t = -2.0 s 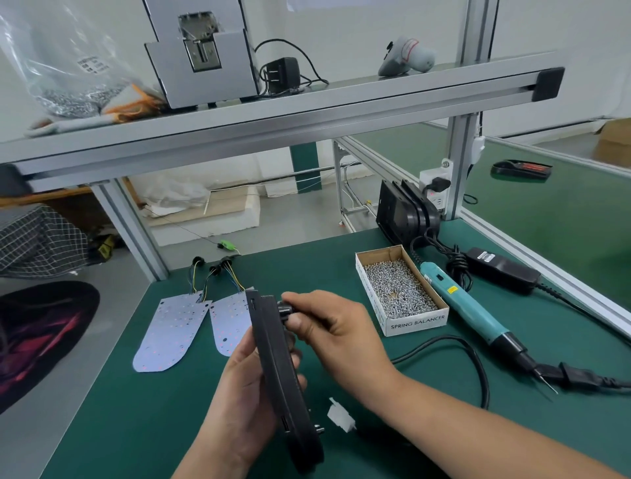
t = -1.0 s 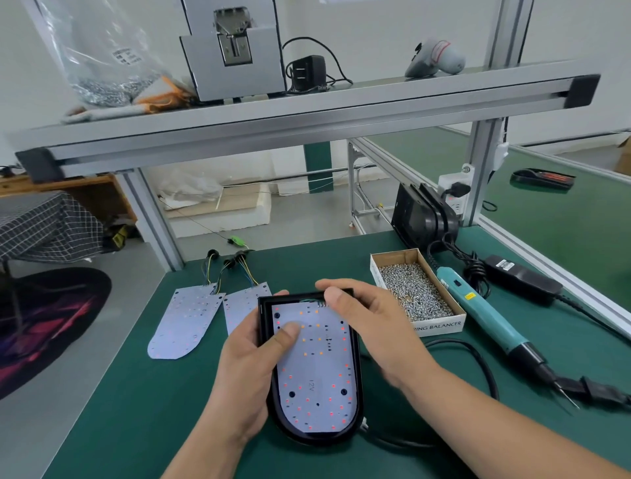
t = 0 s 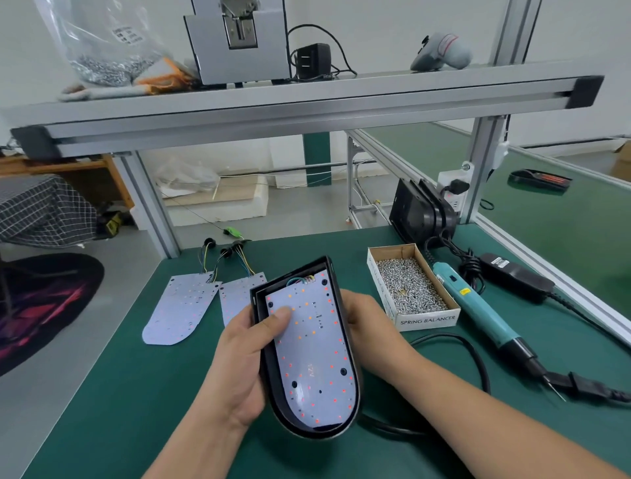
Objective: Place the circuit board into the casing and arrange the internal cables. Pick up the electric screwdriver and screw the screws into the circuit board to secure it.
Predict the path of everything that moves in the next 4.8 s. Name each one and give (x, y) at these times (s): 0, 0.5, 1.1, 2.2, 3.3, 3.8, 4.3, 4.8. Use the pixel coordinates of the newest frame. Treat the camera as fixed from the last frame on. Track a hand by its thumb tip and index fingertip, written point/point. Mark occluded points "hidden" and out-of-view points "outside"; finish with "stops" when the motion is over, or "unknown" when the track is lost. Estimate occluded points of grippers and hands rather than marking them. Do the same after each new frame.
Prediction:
black casing with white circuit board and cable: (308, 351) (307, 353) (281, 336) (343, 399) (370, 408) stops
teal electric screwdriver: (486, 316) (486, 316) (486, 316) (493, 320) (493, 282) (493, 281) (493, 280) (494, 276)
left hand: (285, 313)/(296, 303) (286, 317)/(295, 304) (264, 310)/(271, 304) (311, 346)/(316, 316) (374, 279)/(380, 276) (408, 304)/(408, 303) (399, 280)/(401, 291) (352, 263)/(352, 259)
right hand: (318, 319)/(309, 321) (320, 317)/(318, 321) (363, 397)/(374, 381) (464, 298)/(471, 286) (467, 261)/(467, 263) (472, 263)/(471, 263) (470, 263)/(469, 263) (483, 247)/(469, 256)

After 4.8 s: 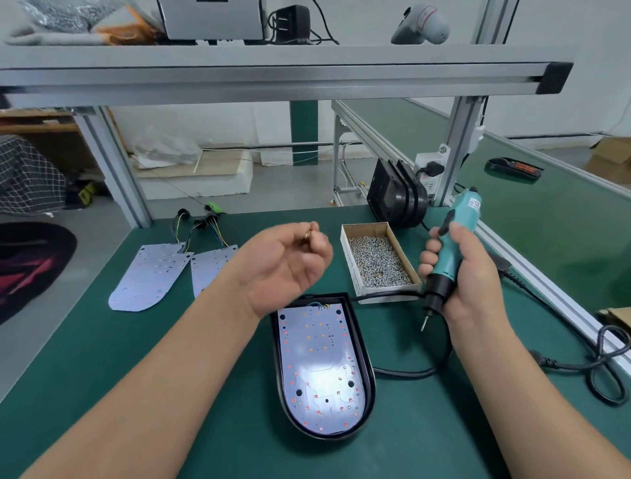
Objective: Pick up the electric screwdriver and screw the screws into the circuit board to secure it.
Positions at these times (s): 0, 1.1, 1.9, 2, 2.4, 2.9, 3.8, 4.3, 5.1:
teal electric screwdriver: (451, 252) (426, 238) (429, 230) (425, 231) (414, 251) (413, 255) (390, 295) (384, 298) (383, 303)
left hand: (318, 235)/(318, 230) (326, 322)/(332, 327) (327, 326)/(330, 320) (325, 323)/(329, 315) (326, 318)/(328, 309) (288, 279)/(295, 290) (301, 327)/(298, 329) (301, 329)/(295, 332) (301, 324)/(269, 336)
right hand: (445, 225)/(433, 233) (417, 205)/(413, 211) (411, 202)/(405, 209) (404, 202)/(401, 209) (403, 217)/(399, 226) (405, 220)/(402, 230) (363, 275)/(369, 276) (351, 291)/(351, 290) (343, 314)/(330, 298)

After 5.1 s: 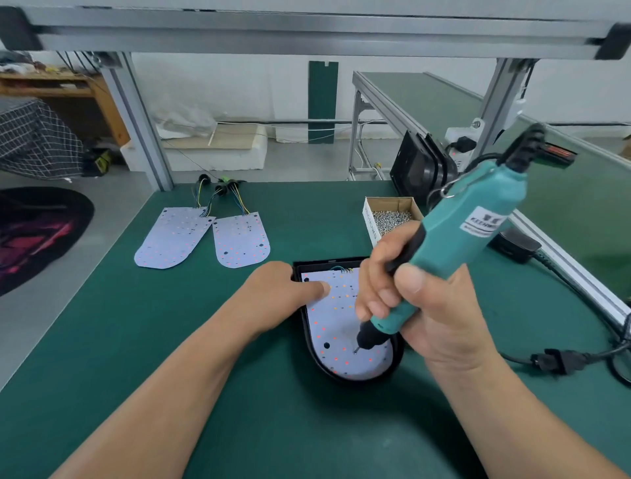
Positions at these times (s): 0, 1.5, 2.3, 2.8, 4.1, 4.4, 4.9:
teal electric screwdriver: (446, 247) (483, 238) (488, 233) (493, 230) (490, 233) (483, 231) (472, 223)
left hand: (326, 289)/(292, 299) (331, 265)/(346, 255) (356, 288)/(357, 283) (362, 293)/(359, 282) (308, 246)/(302, 244) (332, 281)/(319, 279) (331, 285)/(321, 280)
right hand: (388, 267)/(370, 254) (467, 208)/(466, 210) (479, 201)/(474, 203) (485, 197)/(479, 200) (485, 199)/(476, 208) (461, 203)/(462, 213) (441, 202)/(447, 209)

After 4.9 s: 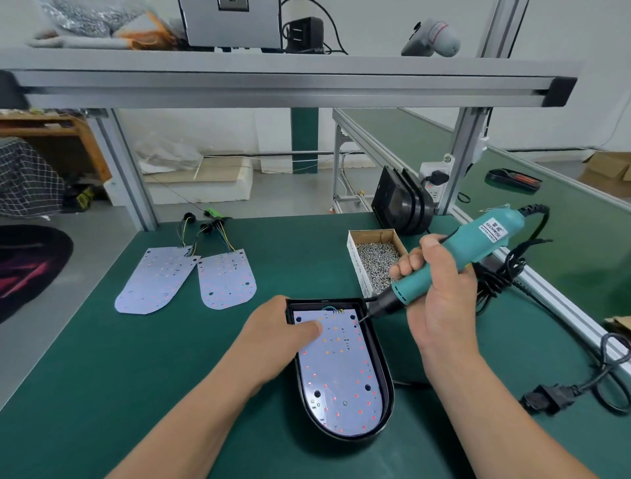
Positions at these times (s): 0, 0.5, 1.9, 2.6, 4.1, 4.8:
left hand: (317, 324)/(308, 318) (317, 325)/(304, 325) (265, 307)/(278, 285) (266, 270)/(277, 274) (334, 315)/(337, 307) (326, 310)/(328, 299)
right hand: (418, 239)/(424, 245) (397, 245)/(402, 250) (418, 232)/(415, 236) (420, 233)/(420, 236) (439, 221)/(435, 223) (434, 219)/(421, 224)

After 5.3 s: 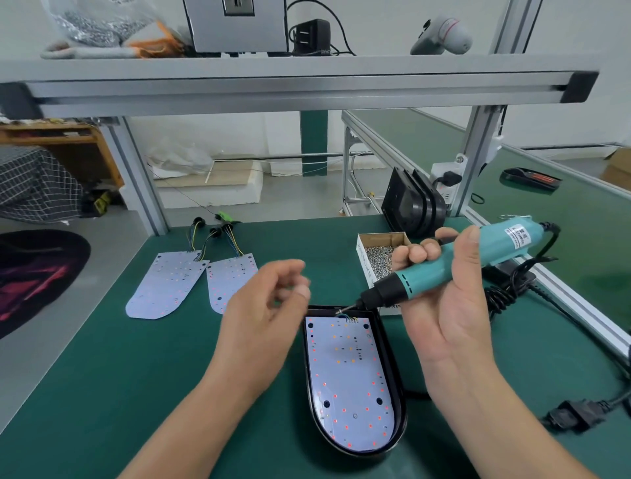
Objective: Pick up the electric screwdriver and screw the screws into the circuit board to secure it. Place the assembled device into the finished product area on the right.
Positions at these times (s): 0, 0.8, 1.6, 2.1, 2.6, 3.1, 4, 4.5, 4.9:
black casing with white circuit board and cable: (353, 380) (353, 380) (353, 380) (353, 380) (322, 360) (290, 334) (290, 323) (309, 331) (301, 318)
teal electric screwdriver: (454, 264) (406, 264) (379, 261) (418, 249) (496, 295) (486, 304) (490, 308) stops
left hand: (304, 291)/(307, 269) (321, 359)/(319, 327) (322, 356)/(319, 331) (319, 357)/(325, 328) (299, 336)/(307, 326) (280, 307)/(288, 317) (275, 288)/(296, 301) (292, 294)/(303, 304) (281, 288)/(297, 282)
right hand: (467, 227)/(440, 237) (385, 243)/(381, 254) (328, 270)/(342, 269) (398, 235)/(373, 228) (466, 270)/(472, 272) (455, 294)/(477, 294) (363, 312)/(376, 327) (391, 287)/(396, 256) (367, 332)/(365, 290)

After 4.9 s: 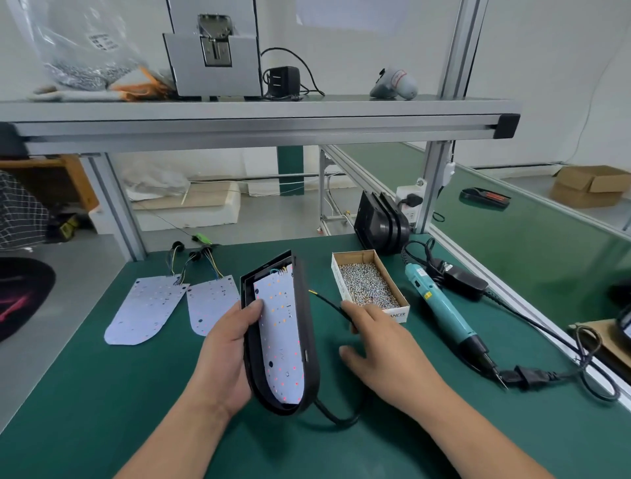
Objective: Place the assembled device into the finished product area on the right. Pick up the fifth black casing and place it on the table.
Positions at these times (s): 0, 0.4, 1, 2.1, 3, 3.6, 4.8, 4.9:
black casing with white circuit board and cable: (280, 334) (306, 348) (324, 337) (542, 259) outside outside hidden hidden
left hand: (261, 307)/(275, 300) (279, 318)/(273, 287) (296, 313)/(308, 297) (288, 315)/(317, 324) (286, 312)/(316, 328) (290, 315)/(319, 328) (312, 331)/(326, 336) (310, 330)/(323, 335)
right hand: (342, 344)/(338, 305) (322, 332)/(304, 328) (343, 352)/(325, 326) (567, 257)/(554, 246) outside outside (375, 208)/(383, 207) (373, 210)/(381, 207)

